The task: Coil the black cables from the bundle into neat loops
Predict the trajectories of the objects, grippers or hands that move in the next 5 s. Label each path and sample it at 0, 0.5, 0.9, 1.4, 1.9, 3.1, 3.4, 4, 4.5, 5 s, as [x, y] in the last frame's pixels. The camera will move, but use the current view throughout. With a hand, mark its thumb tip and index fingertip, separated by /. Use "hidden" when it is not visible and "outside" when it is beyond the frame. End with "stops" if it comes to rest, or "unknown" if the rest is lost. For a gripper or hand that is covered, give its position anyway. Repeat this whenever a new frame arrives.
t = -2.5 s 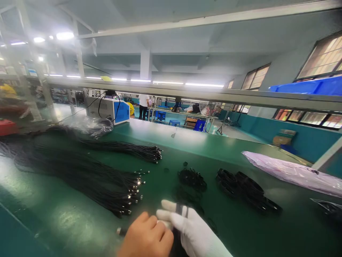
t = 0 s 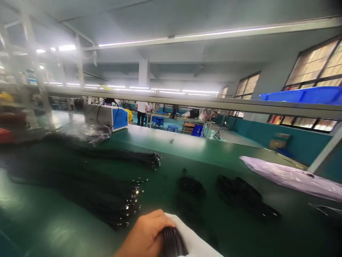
black cable: [172, 243] [175, 238] [171, 242] [172, 240] [169, 238] [193, 218] [192, 222] [193, 216] [174, 230] [189, 235]
small black elastic band: hidden hidden hidden hidden hidden hidden hidden [166, 244] [169, 236] [172, 228]
left hand: [166, 231]/[176, 239] [163, 228]/[169, 216] [161, 233]/[165, 221] [161, 229]/[165, 225] [158, 227]/[163, 229] [181, 214]/[172, 221] unknown

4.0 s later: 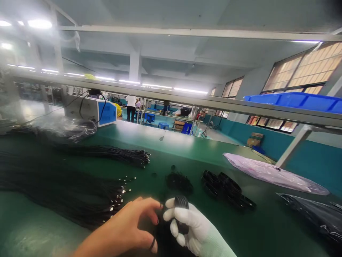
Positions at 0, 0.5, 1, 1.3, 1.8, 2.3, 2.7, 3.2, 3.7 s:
black cable: [182, 213] [162, 228] [177, 233] [177, 228] [165, 225] [162, 235] [157, 229] [156, 221] [156, 219]
small black elastic band: [153, 244] [157, 236] [161, 228] [163, 223] hidden hidden hidden hidden hidden
left hand: [152, 249]/[163, 212] outside/[167, 222] [158, 242]/[156, 249] [163, 210]/[161, 207] [162, 217]/[162, 216] [163, 211]/[156, 215] [158, 205]/[154, 214] [146, 210]/[158, 208] [146, 210]/[158, 209]
right hand: [175, 211]/[168, 204] [152, 242]/[154, 204] [162, 244]/[163, 229] [173, 240]/[166, 218] [157, 232]/[155, 215] [158, 215]/[150, 221] [161, 222]/[147, 218] [158, 234]/[150, 220] [152, 243]/[148, 209]

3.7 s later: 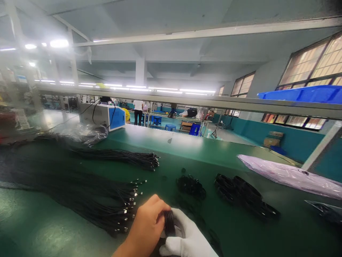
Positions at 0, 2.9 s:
left hand: [158, 215]/[171, 214] [132, 177]/[140, 179]
right hand: [167, 250]/[160, 214] [172, 212]/[156, 219]

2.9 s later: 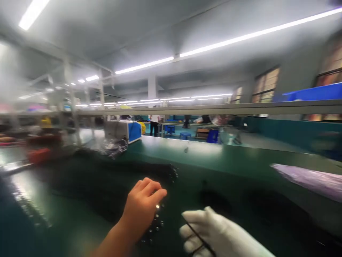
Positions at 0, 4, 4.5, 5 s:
black cable: [198, 236] outside [218, 256] outside
left hand: [156, 188]/[164, 191] outside [173, 249]/[178, 255] [202, 254]/outside

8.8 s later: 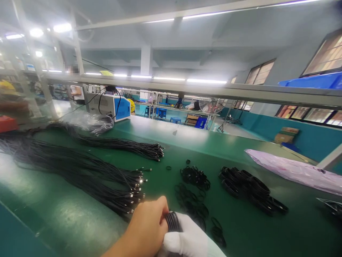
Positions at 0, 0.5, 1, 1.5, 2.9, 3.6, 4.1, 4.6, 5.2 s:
black cable: [173, 226] [202, 203] [192, 212] [193, 216] [199, 222] [179, 215] [178, 211] [175, 213] [181, 214]
left hand: [160, 221]/[168, 221] [163, 225]/[167, 225] [181, 209]/[172, 215] unknown
right hand: [165, 247]/[158, 238] [195, 191]/[191, 188] [186, 207]/[182, 201] [184, 235]/[182, 216] [212, 240]/[188, 207] [173, 221]/[171, 189] [174, 233]/[170, 212] [174, 232]/[167, 209] [187, 215]/[169, 206]

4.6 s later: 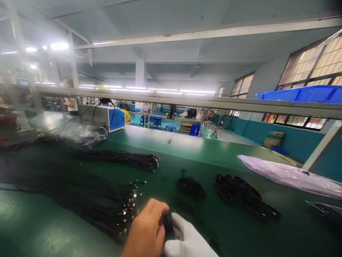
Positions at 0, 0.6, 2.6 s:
left hand: [158, 224]/[168, 215] [162, 213]/[171, 204] [123, 177]/[131, 179]
right hand: [167, 250]/[160, 224] [180, 229]/[162, 221] [156, 215]/[145, 216]

